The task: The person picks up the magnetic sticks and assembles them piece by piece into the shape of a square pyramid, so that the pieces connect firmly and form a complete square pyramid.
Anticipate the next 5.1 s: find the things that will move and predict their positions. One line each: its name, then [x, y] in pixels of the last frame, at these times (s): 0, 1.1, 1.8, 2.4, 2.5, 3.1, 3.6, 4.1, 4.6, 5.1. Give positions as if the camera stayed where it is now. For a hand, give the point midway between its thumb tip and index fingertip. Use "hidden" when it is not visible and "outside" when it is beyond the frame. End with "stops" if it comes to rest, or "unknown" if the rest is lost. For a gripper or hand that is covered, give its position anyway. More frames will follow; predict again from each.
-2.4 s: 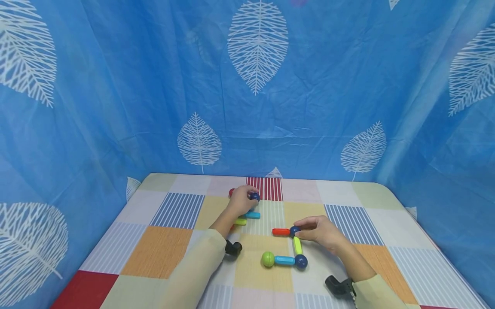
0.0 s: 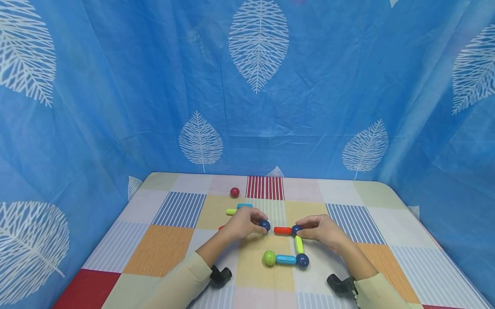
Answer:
red magnetic stick: [221, 227] [221, 227] [226, 226] [230, 225] [230, 225] [236, 228] [246, 235] [257, 238] [264, 238] [270, 239]
left hand: [269, 228] [271, 229] [244, 222] [235, 229] [234, 228] [241, 232] [254, 235] [263, 235] [270, 237] [274, 239]

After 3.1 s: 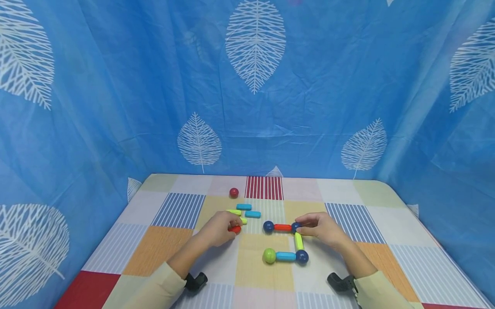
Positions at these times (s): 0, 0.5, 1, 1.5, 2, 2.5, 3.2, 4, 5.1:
red magnetic stick: [235, 229] [246, 236] [256, 239] [264, 238] [269, 239] stops
left hand: [241, 233] [253, 236] [263, 235] [269, 238] [274, 239] [273, 238] [251, 219] [246, 222] [248, 225]
right hand: [298, 228] [298, 228] [298, 228] [298, 228] [298, 228] [298, 228] [302, 235] [300, 257] [300, 257]

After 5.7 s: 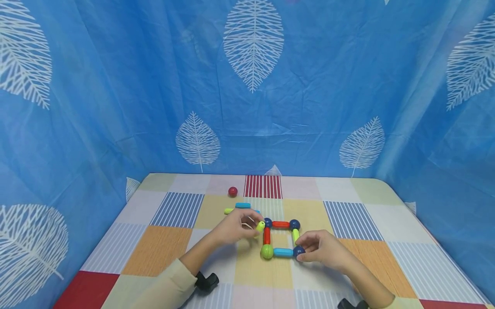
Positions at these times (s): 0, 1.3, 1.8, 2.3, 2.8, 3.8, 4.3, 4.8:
dark blue magnetic ball: [268, 222] [269, 225] [263, 228] [259, 231] stops
lime green magnetic stick: [259, 228] [268, 243] [280, 247] stops
left hand: [263, 230] [271, 224] [266, 231] [262, 233] [247, 216] [239, 212] stops
right hand: [298, 255] [298, 255] [304, 241] [301, 239] stops

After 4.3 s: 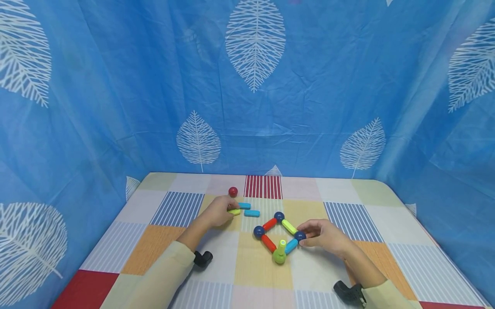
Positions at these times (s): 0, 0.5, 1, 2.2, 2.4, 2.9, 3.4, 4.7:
dark blue magnetic ball: [259, 231] [259, 231] [259, 231] [259, 231] [259, 231] [259, 231] [259, 231] [262, 244]
red magnetic stick: [268, 243] [268, 243] [268, 243] [268, 243] [268, 243] [268, 243] [268, 243] [277, 250]
lime green magnetic stick: [282, 247] [282, 247] [282, 247] [282, 247] [282, 247] [282, 247] [282, 247] [294, 248]
lime green magnetic stick: [234, 212] [234, 214] [237, 215] [246, 220] [248, 221] [257, 221] [260, 223] [264, 233]
left hand: [238, 214] [239, 215] [241, 217] [251, 220] [253, 221] [261, 221] [265, 223] [269, 219]
right hand: [301, 239] [300, 239] [300, 239] [301, 239] [301, 239] [301, 238] [300, 238] [294, 260]

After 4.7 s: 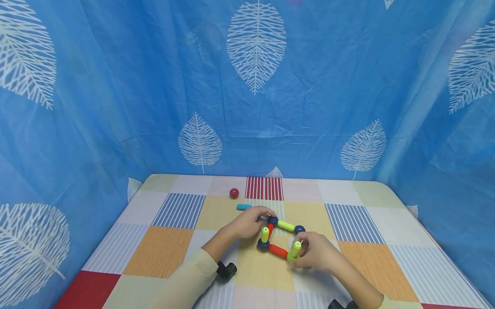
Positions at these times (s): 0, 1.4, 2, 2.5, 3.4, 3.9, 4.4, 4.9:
dark blue magnetic ball: [263, 245] [276, 256] stops
red magnetic stick: [278, 251] [288, 244] stops
lime green magnetic stick: [295, 250] [298, 227] stops
lime green magnetic stick: [265, 234] [277, 244] stops
left hand: [270, 221] [259, 233] [258, 223] [260, 216] [258, 218] [257, 218] [257, 215] [260, 219]
right hand: [295, 261] [298, 239] stops

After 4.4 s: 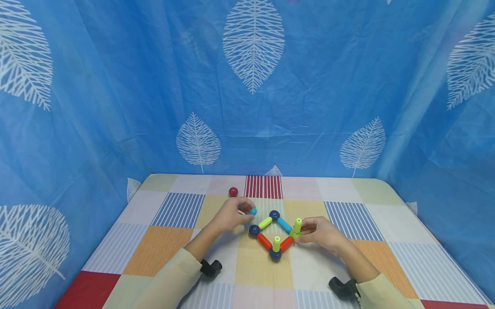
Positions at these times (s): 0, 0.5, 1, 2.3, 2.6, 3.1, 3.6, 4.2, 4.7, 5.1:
dark blue magnetic ball: [275, 256] [275, 256] [275, 256] [283, 250] [291, 237] [290, 229] stops
red magnetic stick: [287, 243] [287, 243] [287, 243] hidden [284, 224] [280, 220] stops
lime green magnetic stick: [297, 226] [297, 226] [297, 226] [292, 215] [280, 205] [272, 202] stops
lime green magnetic stick: [276, 244] [276, 244] [276, 244] [286, 241] [293, 227] [293, 220] stops
light blue magnetic stick: [253, 213] [255, 217] [256, 220] [256, 229] [266, 237] [272, 237] stops
left hand: [256, 214] [259, 219] [259, 222] [264, 213] [258, 218] [255, 225] [255, 217] [251, 206] stops
right hand: [297, 237] [297, 237] [297, 237] [286, 253] [293, 240] [293, 232] stops

